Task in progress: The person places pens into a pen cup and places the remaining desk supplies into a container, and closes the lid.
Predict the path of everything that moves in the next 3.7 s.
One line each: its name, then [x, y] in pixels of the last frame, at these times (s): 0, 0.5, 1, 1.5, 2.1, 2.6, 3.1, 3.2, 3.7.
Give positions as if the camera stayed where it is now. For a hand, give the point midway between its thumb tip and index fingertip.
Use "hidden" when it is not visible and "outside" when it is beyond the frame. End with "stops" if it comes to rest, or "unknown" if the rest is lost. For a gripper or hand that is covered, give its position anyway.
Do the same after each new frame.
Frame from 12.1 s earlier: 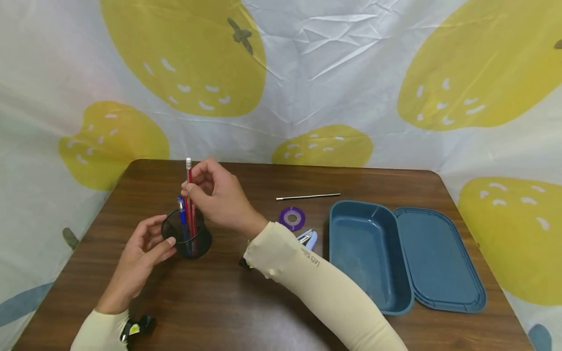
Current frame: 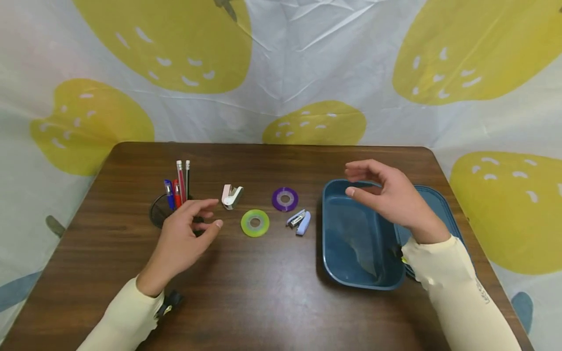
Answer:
left hand: [227, 210] [245, 214] [249, 213] [255, 213] [254, 218] [252, 217] [253, 218] [254, 218] [262, 218]
right hand: [346, 178] [377, 198] [383, 212] stops

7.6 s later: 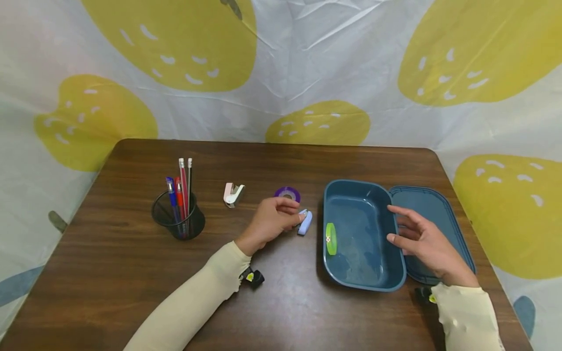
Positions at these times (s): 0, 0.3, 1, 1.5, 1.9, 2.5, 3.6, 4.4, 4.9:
light blue mini stapler: [304, 222] [304, 222] [303, 221] [304, 223] [304, 222] [305, 222] [301, 216] [315, 208] [329, 209]
left hand: [304, 211] [302, 215] [300, 215] [302, 215] [307, 223] [309, 224] [304, 216] [314, 206] [326, 207]

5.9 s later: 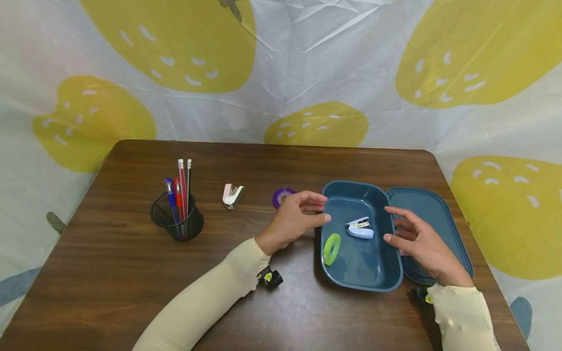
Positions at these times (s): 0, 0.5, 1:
left hand: [329, 208] [319, 204] [307, 199]

